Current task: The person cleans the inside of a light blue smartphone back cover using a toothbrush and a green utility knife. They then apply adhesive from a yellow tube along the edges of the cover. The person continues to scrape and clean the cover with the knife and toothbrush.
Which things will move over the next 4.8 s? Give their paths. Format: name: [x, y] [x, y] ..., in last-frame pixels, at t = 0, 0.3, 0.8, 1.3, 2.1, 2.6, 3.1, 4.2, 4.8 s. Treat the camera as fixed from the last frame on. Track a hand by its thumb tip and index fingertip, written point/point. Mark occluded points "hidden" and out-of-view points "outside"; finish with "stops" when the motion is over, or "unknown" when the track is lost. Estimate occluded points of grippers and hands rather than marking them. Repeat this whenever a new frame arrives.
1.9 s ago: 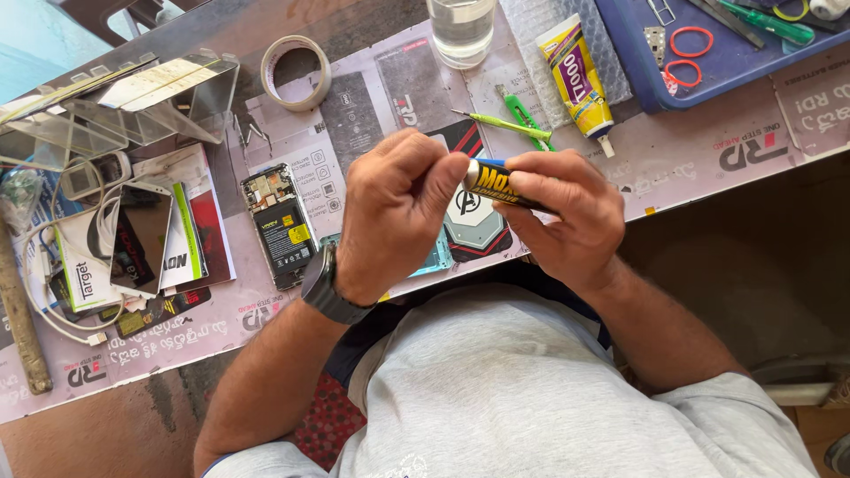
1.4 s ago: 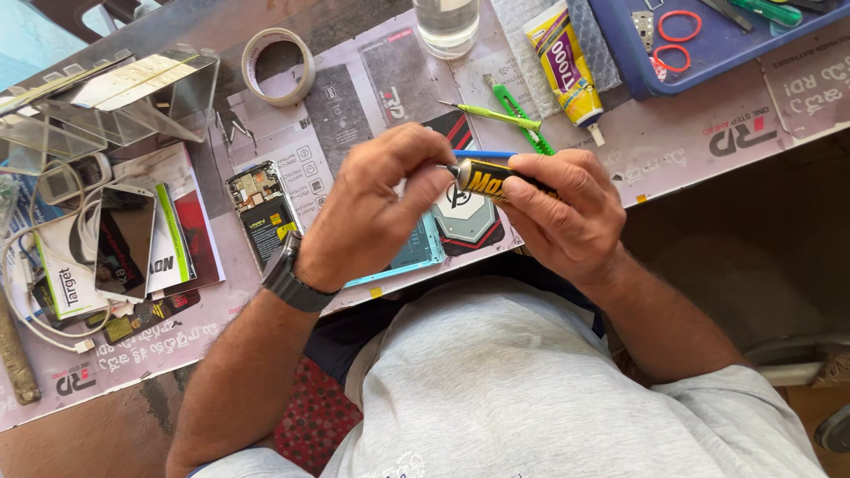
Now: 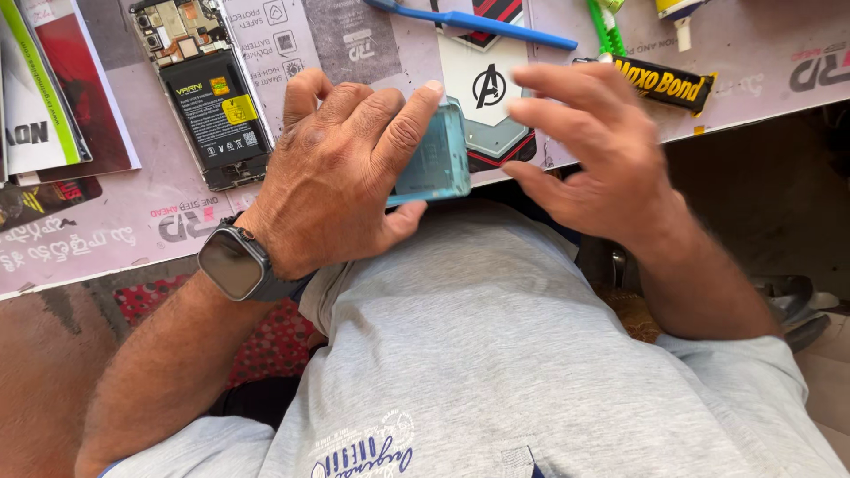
light blue phone back cover: [422, 157] [431, 176] [480, 113] [477, 124] [479, 112] [461, 68] [443, 48] [453, 71] [467, 62]
left hand: [415, 203]/[429, 85] [438, 224]/[455, 69] [457, 175]/[493, 27] [459, 181]/[516, 46] [460, 176]/[498, 12] [428, 131]/outside [385, 41]/outside [328, 70]/[409, 57] [368, 142]/[395, 71]
right hand: [501, 163]/[517, 109] [481, 162]/[482, 93] [513, 185]/[520, 19] [516, 119]/[492, 67] [525, 121]/[519, 44] [506, 118]/[519, 30] [503, 114]/[495, 101] [509, 108]/[506, 99] [516, 121]/[503, 115]

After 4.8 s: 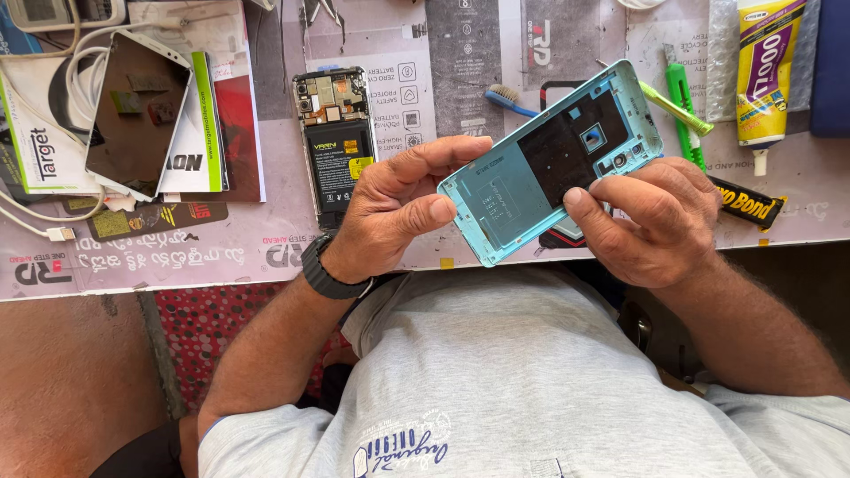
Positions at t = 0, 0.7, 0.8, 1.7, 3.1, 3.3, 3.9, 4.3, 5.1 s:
light blue phone back cover: [551, 162] [550, 158] [551, 154] [550, 159] [543, 167] [521, 181] [417, 146] [382, 136] [399, 146]
left hand: [447, 211]/[475, 150] [434, 204]/[450, 137] [430, 207]/[444, 127] [420, 221]/[423, 175] [426, 203]/[465, 152] [453, 163]/[511, 161] [419, 134]/[460, 61] [408, 145]/[389, 43] [438, 195]/[378, 72]
right hand: [572, 205]/[564, 201] [576, 211]/[557, 203] [578, 213]/[557, 199] [569, 215]/[555, 207] [563, 222]/[545, 212] [547, 202]/[536, 208] [551, 145]/[554, 129] [480, 246]/[529, 183] [457, 234]/[506, 133]

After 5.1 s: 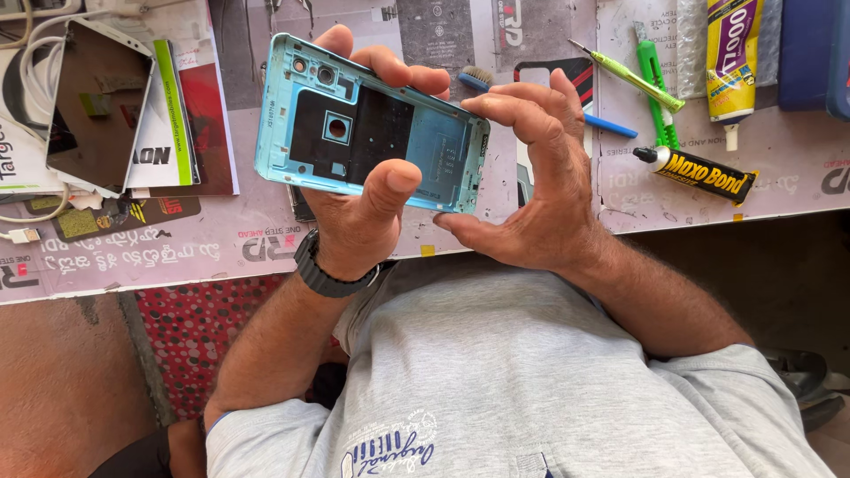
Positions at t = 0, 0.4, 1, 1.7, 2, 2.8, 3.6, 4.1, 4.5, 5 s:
light blue phone back cover: [372, 126] [377, 132] [473, 96] [503, 83] [497, 80] [452, 177] [455, 175] [459, 191] [452, 144] [474, 168]
left hand: [413, 176]/[346, 46] [329, 129]/[389, 62] [367, 174]/[388, 95] [417, 171]/[394, 105] [421, 177]/[399, 97] [399, 119]/[401, 104] [385, 100]/[394, 112] [388, 108]/[399, 120] [365, 67]/[378, 79] [420, 117]/[430, 126]
right hand: [438, 219]/[484, 110] [502, 188]/[498, 96] [489, 149]/[484, 105] [474, 147]/[489, 101] [472, 150]/[483, 95] [464, 189]/[444, 171] [490, 136]/[423, 161] [481, 140]/[434, 165] [510, 95]/[409, 133] [486, 159]/[484, 131]

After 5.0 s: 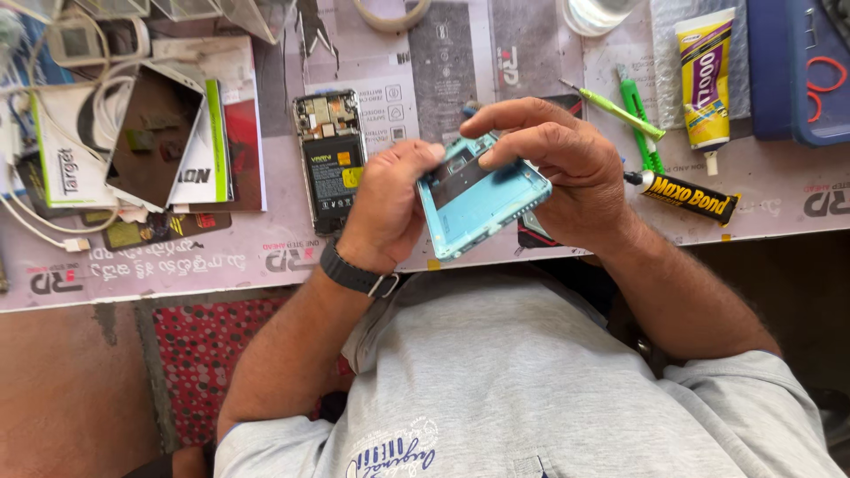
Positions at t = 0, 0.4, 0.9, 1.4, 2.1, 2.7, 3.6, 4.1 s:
light blue phone back cover: [481, 194] [472, 196] [476, 182] [433, 152] [331, 219] [288, 291] [434, 192] [438, 206]
left hand: [433, 151]/[441, 159] [439, 151]/[447, 162] [391, 116]/[400, 130] [360, 92]/[358, 114] [364, 270]/[335, 131] [357, 380]/[298, 195] [457, 204]/[477, 114] [463, 215]/[488, 136]
right hand: [491, 184]/[489, 160] [485, 187]/[481, 167] [525, 152]/[493, 113] [512, 172]/[481, 158] [432, 230]/[417, 201] [437, 246]/[431, 233] [687, 145]/[689, 128] [665, 133]/[675, 119]

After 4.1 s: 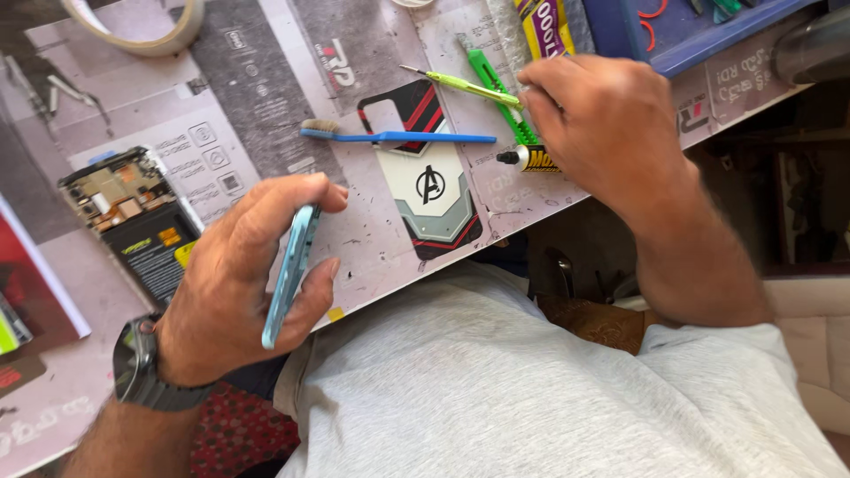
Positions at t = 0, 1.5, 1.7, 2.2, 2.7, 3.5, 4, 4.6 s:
light blue phone back cover: [291, 274] [227, 216] [226, 225] [244, 235] [248, 236] [254, 244] stops
green utility knife: [499, 93] [430, 252] [407, 244] [407, 235] [415, 222] [422, 215] stops
left hand: [333, 260]/[315, 179] [257, 236]/[202, 149] [253, 242]/[196, 153] [264, 247]/[216, 157] [266, 248]/[218, 158] [271, 256]/[223, 162] [271, 259]/[222, 162] [268, 262]/[222, 164]
right hand: [525, 95]/[529, 77] [409, 281]/[385, 233] [397, 240]/[372, 224] [392, 234]/[370, 218] [391, 227]/[379, 210] [397, 222]/[386, 207] [398, 228]/[389, 212] [397, 228]/[388, 216]

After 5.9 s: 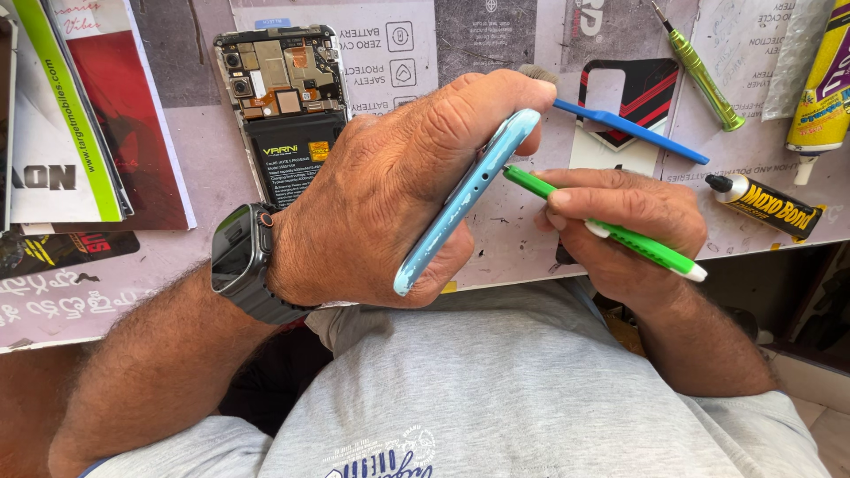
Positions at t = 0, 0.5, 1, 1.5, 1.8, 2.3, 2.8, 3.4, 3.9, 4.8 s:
light blue phone back cover: [466, 200] [463, 198] [458, 193] [453, 184] [452, 178] [457, 180] [449, 174] [452, 151] [450, 148] [466, 145]
green utility knife: [603, 223] [610, 221] [621, 239] [621, 257] [605, 256] [613, 254] [581, 216] [537, 164] [538, 189] [540, 237]
left hand: [437, 209]/[516, 95] [444, 205]/[522, 97] [446, 193]/[531, 103] [442, 197]/[530, 109] [440, 196]/[528, 110] [440, 193]/[528, 110] [436, 190]/[516, 106] [426, 173]/[492, 92] [425, 176]/[485, 92] [428, 175]/[492, 82]
right hand: [553, 209]/[557, 197] [555, 204]/[560, 195] [552, 216]/[554, 209] [553, 217]/[550, 209] [543, 227]/[540, 221] [555, 226]/[548, 213] [491, 170]/[493, 151] [496, 185]/[505, 180] [479, 150]/[482, 155] [542, 251]/[554, 257]

